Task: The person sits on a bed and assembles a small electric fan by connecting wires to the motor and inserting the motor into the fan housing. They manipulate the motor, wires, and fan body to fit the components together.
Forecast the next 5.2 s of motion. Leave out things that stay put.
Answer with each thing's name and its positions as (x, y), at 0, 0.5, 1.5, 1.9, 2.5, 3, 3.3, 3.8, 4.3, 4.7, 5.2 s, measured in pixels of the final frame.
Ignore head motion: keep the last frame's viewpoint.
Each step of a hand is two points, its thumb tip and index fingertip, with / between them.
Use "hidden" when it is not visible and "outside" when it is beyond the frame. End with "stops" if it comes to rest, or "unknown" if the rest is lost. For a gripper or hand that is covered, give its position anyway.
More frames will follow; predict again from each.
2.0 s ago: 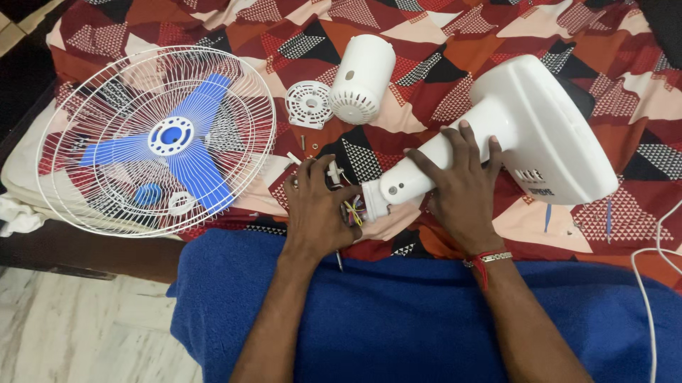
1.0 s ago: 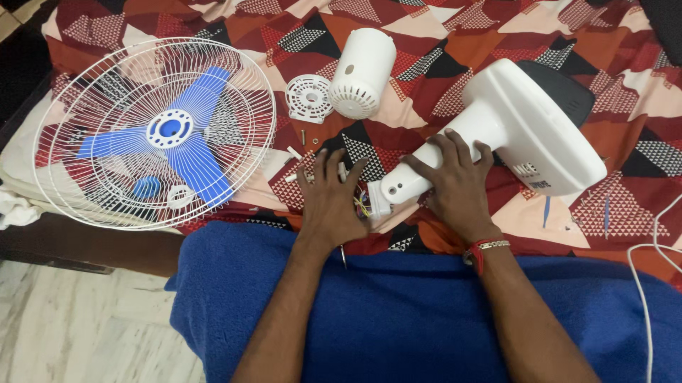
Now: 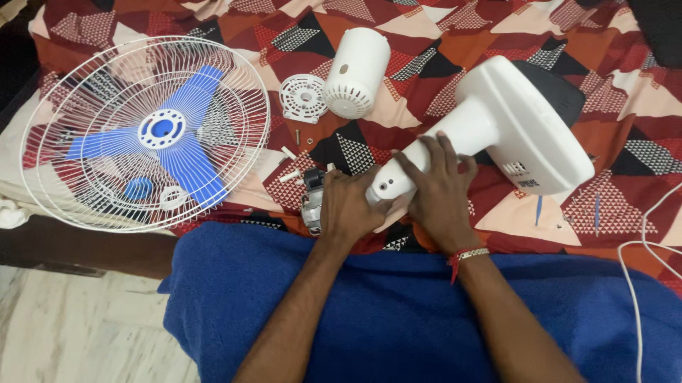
white fan stand with base: (475, 126) (471, 117) (456, 124) (461, 125) (470, 125) (470, 128) (471, 129) (472, 129) (481, 134) stops
metal bolt: (297, 136) (297, 136) (288, 123) (285, 118) (394, 152) (386, 185) (379, 190) (393, 187) (377, 191) stops
left hand: (390, 202)/(380, 168) (383, 195)/(377, 168) (376, 197)/(367, 182) (381, 201)/(369, 190) (386, 207)/(376, 172) (385, 204)/(378, 169) (386, 204)/(381, 171) (386, 207)/(379, 172) (384, 201)/(378, 171) stops
right hand: (410, 190)/(395, 152) (500, 173)/(488, 156) (284, 141)/(290, 136) (286, 127)/(284, 119) (402, 144)/(407, 135) (389, 196)/(389, 187) (384, 199)/(387, 196) (403, 191)/(410, 188) (386, 198)/(390, 200) (384, 208)/(385, 191) (381, 201)/(386, 190)

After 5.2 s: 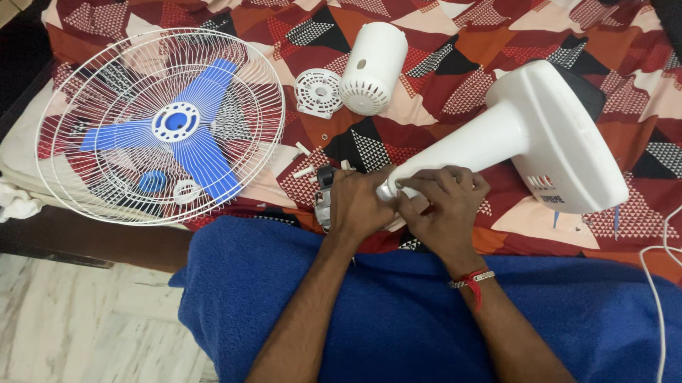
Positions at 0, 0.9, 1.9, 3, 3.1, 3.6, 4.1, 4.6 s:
metal bolt: (400, 184) (413, 175) (403, 178) hidden hidden (415, 173) (395, 185) (394, 185)
right hand: (399, 197)/(405, 185) (420, 180)/(424, 167) (404, 184)/(413, 168) (392, 191)/(390, 178) (391, 192)/(389, 180) (415, 178)/(422, 165) (397, 194)/(399, 189) (397, 196)/(404, 190)

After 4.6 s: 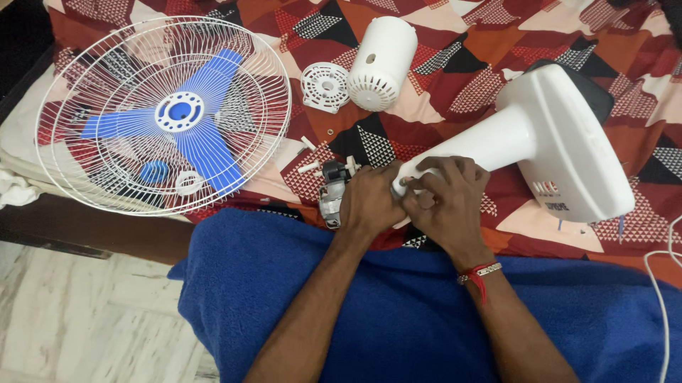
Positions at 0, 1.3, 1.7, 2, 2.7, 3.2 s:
left hand: (410, 192)/(404, 167) (417, 199)/(398, 163) (417, 200)/(400, 182) (416, 199)/(399, 176) (420, 206)/(399, 160) (417, 228)/(399, 159)
right hand: (408, 193)/(415, 188) (427, 159)/(433, 140) (340, 136)/(329, 125) (336, 134)/(336, 130) (421, 150)/(419, 144) (448, 197)/(440, 200)

